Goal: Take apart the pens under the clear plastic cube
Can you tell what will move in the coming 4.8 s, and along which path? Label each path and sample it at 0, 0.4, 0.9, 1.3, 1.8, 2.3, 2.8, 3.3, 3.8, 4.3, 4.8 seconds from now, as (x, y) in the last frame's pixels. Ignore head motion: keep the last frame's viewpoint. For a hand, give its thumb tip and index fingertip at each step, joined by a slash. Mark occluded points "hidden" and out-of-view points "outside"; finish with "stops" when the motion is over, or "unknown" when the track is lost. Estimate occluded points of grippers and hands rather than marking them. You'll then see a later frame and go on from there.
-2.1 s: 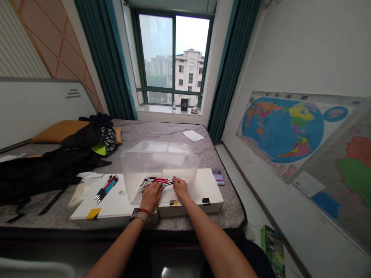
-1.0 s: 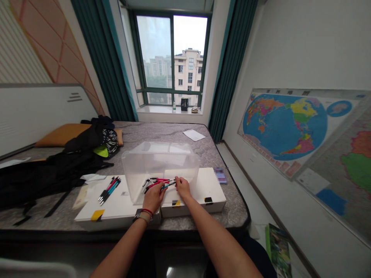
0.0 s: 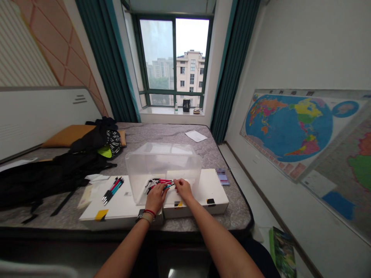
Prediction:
teal pen with black grip: (168, 186) (163, 180) (164, 183) stops
left hand: (168, 188)/(168, 185) (160, 189)/(164, 182) (165, 188)/(166, 180) stops

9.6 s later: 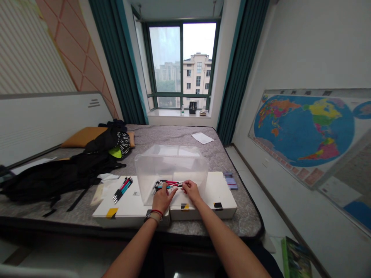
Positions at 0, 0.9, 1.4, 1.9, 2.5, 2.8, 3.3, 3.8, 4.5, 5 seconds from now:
left hand: (176, 188)/(170, 187) (172, 187)/(169, 186) (170, 186)/(168, 185) (170, 186)/(168, 186) (173, 187)/(170, 186) (171, 187)/(168, 186) (174, 188)/(171, 186) (168, 185)/(167, 184) (169, 192)/(172, 191) (171, 193)/(176, 192)

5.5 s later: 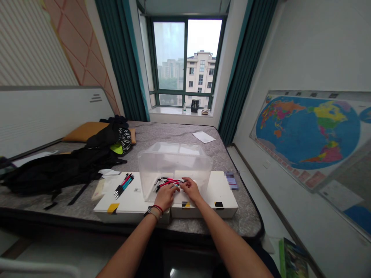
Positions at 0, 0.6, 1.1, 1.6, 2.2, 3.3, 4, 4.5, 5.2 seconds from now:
teal pen with black grip: (176, 185) (178, 185) (182, 181) stops
left hand: (172, 193)/(179, 191) (171, 192)/(178, 193) (170, 190)/(176, 180) (171, 192)/(177, 178) (168, 185)/(170, 178) (172, 186)/(175, 189) (130, 190)/(129, 196) (133, 187)/(132, 187) (132, 188)/(131, 189)
right hand: (181, 184)/(181, 179) (183, 184)/(181, 183) (182, 186)/(180, 186) (179, 189)/(177, 188) (182, 187)/(180, 188) stops

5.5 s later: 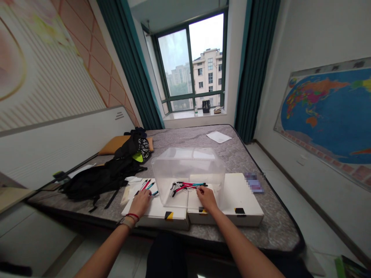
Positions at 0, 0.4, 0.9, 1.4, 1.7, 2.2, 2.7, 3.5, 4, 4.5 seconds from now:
blue pen with black grip: (154, 194) (157, 213) (194, 193) (194, 188) (192, 185) (191, 188) stops
left hand: (151, 196)/(151, 196) (153, 218)/(154, 213) (192, 195)/(195, 192) (191, 191)/(194, 187) (191, 189)/(192, 184) (190, 191)/(191, 189) stops
right hand: (198, 189)/(197, 193) (198, 188)/(197, 193) (201, 182)/(202, 195) (198, 180)/(199, 191) (198, 177)/(198, 188) (196, 182)/(194, 189) (196, 184)/(198, 191) (195, 186)/(196, 188) stops

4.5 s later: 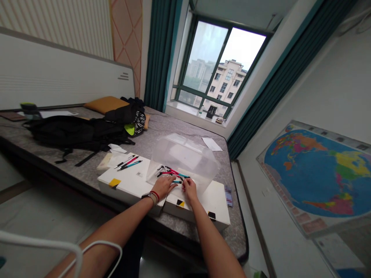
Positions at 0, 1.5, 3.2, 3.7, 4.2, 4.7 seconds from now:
right hand: (184, 180)/(183, 183) (176, 186)/(175, 186) (182, 180)/(180, 187) (181, 182)/(182, 181) (185, 180)/(185, 179) (181, 180)/(181, 186)

